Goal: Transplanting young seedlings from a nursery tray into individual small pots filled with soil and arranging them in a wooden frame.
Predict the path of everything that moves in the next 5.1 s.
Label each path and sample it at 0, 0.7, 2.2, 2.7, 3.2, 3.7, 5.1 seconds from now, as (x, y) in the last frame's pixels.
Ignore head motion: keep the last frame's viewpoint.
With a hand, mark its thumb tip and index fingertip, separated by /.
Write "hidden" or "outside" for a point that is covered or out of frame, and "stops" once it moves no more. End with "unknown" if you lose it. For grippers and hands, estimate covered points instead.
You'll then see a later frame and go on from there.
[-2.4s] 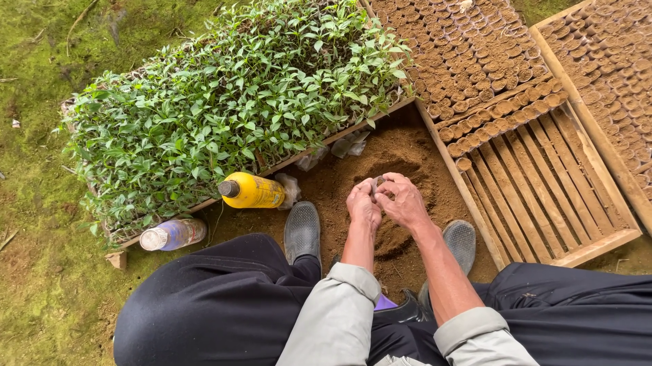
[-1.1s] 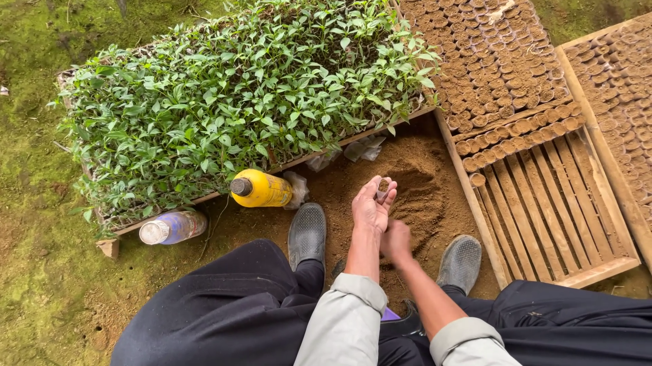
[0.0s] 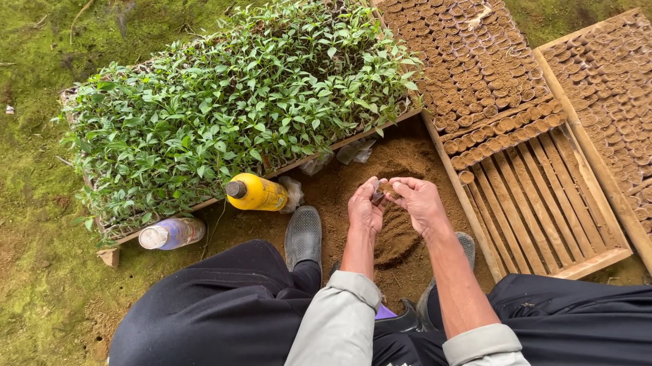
left hand: (369, 184)/(371, 178) (368, 185)/(370, 177) (374, 191)/(374, 184) (372, 192)/(372, 188) stops
right hand: (393, 184)/(391, 178) (392, 185)/(391, 181) (382, 207)/(379, 203) (382, 206)/(382, 203) (381, 207)/(382, 204) (380, 208)/(382, 206) (374, 210)/(377, 210)

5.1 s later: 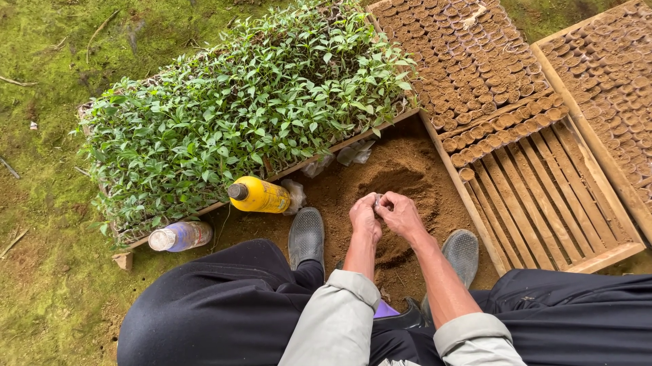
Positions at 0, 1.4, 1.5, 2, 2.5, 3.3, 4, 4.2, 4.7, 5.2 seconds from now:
small clear plastic soil pot: (378, 201) (374, 202) (373, 200) (373, 198) (365, 197) (370, 190) (376, 189) stops
left hand: (373, 196)/(371, 193) (371, 196)/(371, 194) (369, 194)/(370, 191) (371, 194)/(371, 190) (354, 191)/(368, 184) (361, 183)/(368, 178) (370, 183)/(372, 178) (371, 182)/(373, 177) (370, 186)/(372, 177) (372, 191)/(371, 179)
right hand: (377, 210)/(379, 210) (372, 211)/(376, 213) (376, 207)/(377, 207) (376, 208)/(375, 206) (388, 213)/(389, 193) (390, 202)/(392, 194) (388, 185)/(384, 178) (390, 184)/(386, 177) (389, 184)/(383, 176) (380, 195)/(381, 194)

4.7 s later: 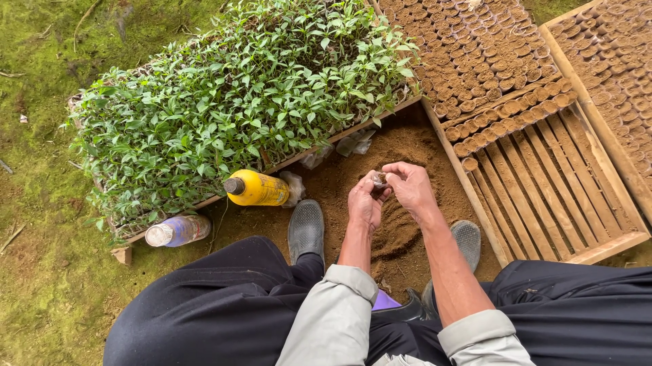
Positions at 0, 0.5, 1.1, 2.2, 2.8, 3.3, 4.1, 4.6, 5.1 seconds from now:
small clear plastic soil pot: (378, 183) (375, 182) (371, 179) (377, 183) (380, 185) (381, 185) (364, 185) (348, 184) (356, 181)
left hand: (368, 180)/(371, 170) (371, 184)/(369, 171) (365, 183)/(365, 170) (367, 179)/(370, 170) (371, 179)/(374, 170) (375, 178)/(379, 171) (357, 179)/(360, 172) (337, 178)/(342, 172) (344, 176)/(350, 170)
right hand: (387, 179)/(381, 170) (379, 190)/(379, 188) (368, 224)/(388, 201) (387, 176)/(383, 169) (388, 184)/(384, 173) (387, 179)/(386, 172) (397, 181)/(394, 175) (360, 202)/(365, 197) (354, 226)/(379, 216)

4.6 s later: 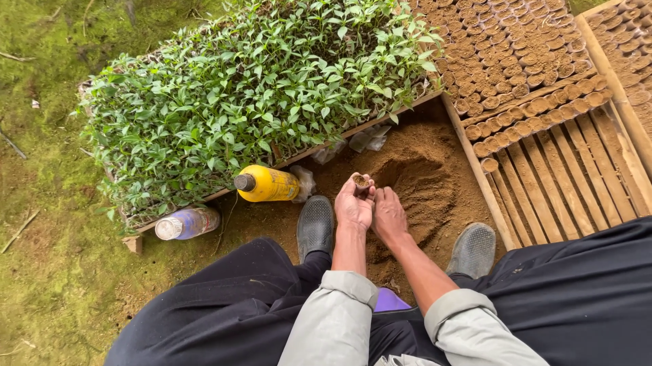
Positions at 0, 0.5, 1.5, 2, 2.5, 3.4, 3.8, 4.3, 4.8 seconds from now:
small clear plastic soil pot: (362, 186) (369, 183) (379, 191) (382, 190) (381, 190) (367, 188) (354, 189) stops
left hand: (350, 179)/(355, 173) (358, 177)/(363, 170) (370, 181)/(374, 175) (372, 182)/(375, 175) (373, 181)/(376, 175) (356, 181)/(361, 175) (342, 181)/(348, 176) stops
right hand: (373, 204)/(378, 199) (366, 228)/(392, 218) (389, 188)/(382, 180) (394, 186)/(381, 179) (385, 184)/(390, 176) (352, 244)/(348, 220) (357, 242)/(345, 228) (373, 206)/(370, 196) (387, 198)/(387, 191)

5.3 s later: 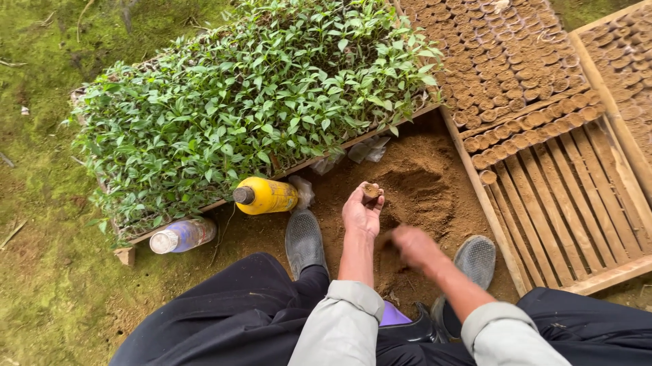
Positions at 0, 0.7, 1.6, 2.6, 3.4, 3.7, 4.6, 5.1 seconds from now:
small clear plastic soil pot: (371, 194) (355, 194) (357, 195) (366, 193) (378, 195) (385, 196) stops
small dark digging tool: (387, 238) (386, 222) (374, 269) (406, 263) (410, 205) (425, 205) (477, 205) (477, 205)
left hand: (360, 185)/(363, 181) (342, 187)/(349, 181) (342, 189)/(350, 183) (351, 185)/(359, 180) (365, 186)/(374, 184) (374, 186)/(381, 184) stops
right hand: (397, 244)/(393, 240) (400, 232)/(398, 232) (383, 277)/(387, 278) (417, 265)/(416, 266) (417, 212)/(421, 212) (439, 236)/(441, 236) (411, 204)/(417, 190) (415, 188)/(413, 180)

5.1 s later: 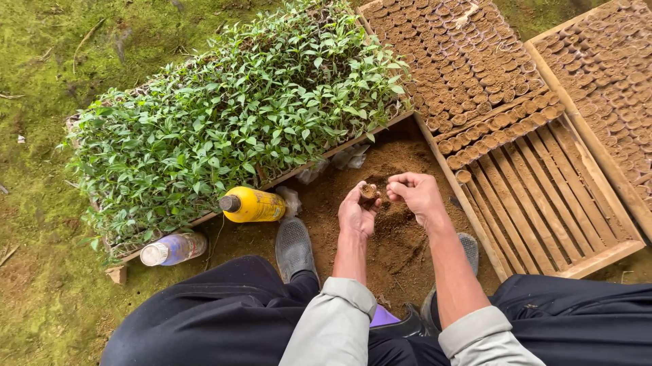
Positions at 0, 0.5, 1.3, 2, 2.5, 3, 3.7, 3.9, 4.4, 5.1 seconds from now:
small clear plastic soil pot: (369, 194) (370, 195) (380, 193) (407, 196) (481, 180) (477, 170) stops
left hand: (355, 187)/(361, 181) (359, 185)/(365, 181) (368, 184)/(373, 180) (400, 184)/(400, 179) (447, 198)/(440, 191) (441, 195)/(438, 191) (431, 193)/(430, 192) (427, 193)/(428, 193) (411, 207)/(411, 204) (379, 202)/(379, 205)
right hand: (391, 185)/(389, 178) (380, 186)/(373, 183) (379, 185)/(391, 183) (419, 184)/(419, 182) (489, 176)/(488, 174) (471, 169)/(471, 167) (472, 168)/(469, 172) (482, 170)/(478, 172) (464, 197)/(459, 200) (431, 216)/(431, 215)

